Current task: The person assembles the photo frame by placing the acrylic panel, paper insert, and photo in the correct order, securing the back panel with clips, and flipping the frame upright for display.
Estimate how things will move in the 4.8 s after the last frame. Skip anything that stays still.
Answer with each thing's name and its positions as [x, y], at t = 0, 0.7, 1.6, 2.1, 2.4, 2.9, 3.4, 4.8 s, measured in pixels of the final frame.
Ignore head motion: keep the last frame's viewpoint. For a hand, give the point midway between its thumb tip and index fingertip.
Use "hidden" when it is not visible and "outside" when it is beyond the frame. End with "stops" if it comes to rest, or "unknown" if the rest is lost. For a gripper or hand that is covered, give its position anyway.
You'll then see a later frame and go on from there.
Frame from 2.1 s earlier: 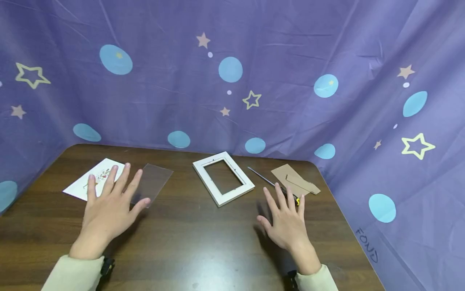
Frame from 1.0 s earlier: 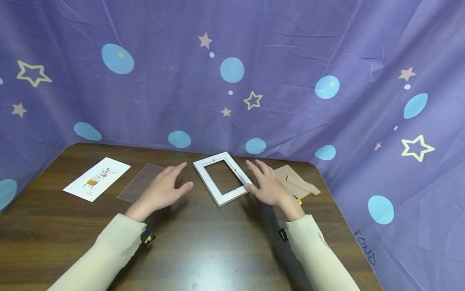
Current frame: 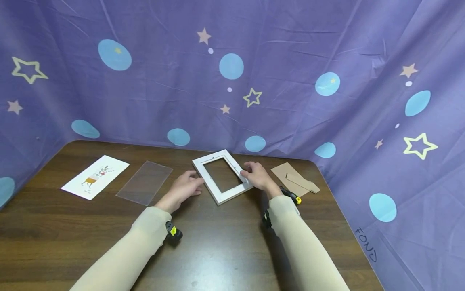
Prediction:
white photo frame: [222, 175] [223, 177] [221, 178] [220, 181] [220, 182] [218, 187] [215, 193] [211, 203]
left hand: [194, 176] [197, 177] [195, 178] [195, 178] [194, 179] [192, 183] [189, 189] [184, 197]
right hand: [238, 168] [235, 172] [234, 177] [234, 181] [233, 183] [231, 191] [228, 199] [225, 209]

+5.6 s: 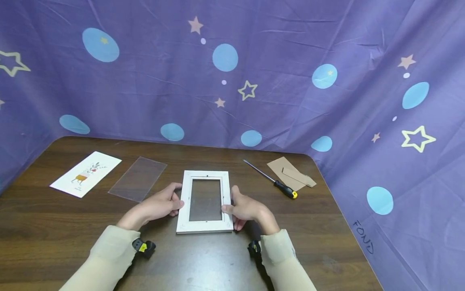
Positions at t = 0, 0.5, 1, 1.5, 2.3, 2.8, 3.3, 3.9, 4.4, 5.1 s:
clear acrylic panel: [139, 179] [139, 179] [139, 179] [139, 179] [138, 178] [139, 176] [140, 175] [159, 170] [176, 176] [203, 192]
left hand: [178, 195] [174, 191] [137, 173] [122, 176] [121, 182] unknown

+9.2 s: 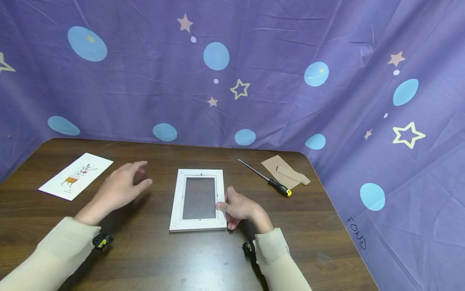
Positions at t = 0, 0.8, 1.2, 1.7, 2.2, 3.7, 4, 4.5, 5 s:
white card with deer picture: [77, 176] [77, 176] [79, 176] [80, 176] [85, 176] [90, 175] [91, 171] [87, 167] [77, 164]
left hand: [144, 171] [89, 164] [84, 170] [83, 172] [85, 172] [89, 180] [88, 175] [82, 174] [66, 165]

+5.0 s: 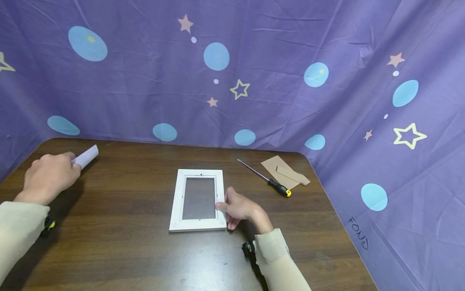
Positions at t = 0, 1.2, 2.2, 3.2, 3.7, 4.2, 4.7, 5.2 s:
white card with deer picture: [77, 162] [113, 162] [164, 178] [192, 192] [194, 194] [196, 196] stops
left hand: [66, 164] [97, 158] [149, 174] [178, 187] [179, 187] [179, 185] [185, 190] [186, 191]

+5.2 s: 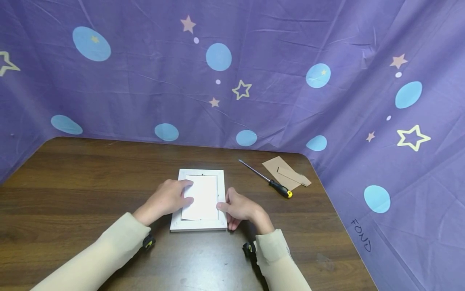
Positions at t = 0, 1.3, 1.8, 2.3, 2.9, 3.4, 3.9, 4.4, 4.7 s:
left hand: [187, 190] [180, 186] [173, 189] [172, 193] stops
right hand: [216, 205] [216, 205] [216, 205] [216, 205] [228, 193] [268, 163] [280, 164] [281, 168] [282, 169]

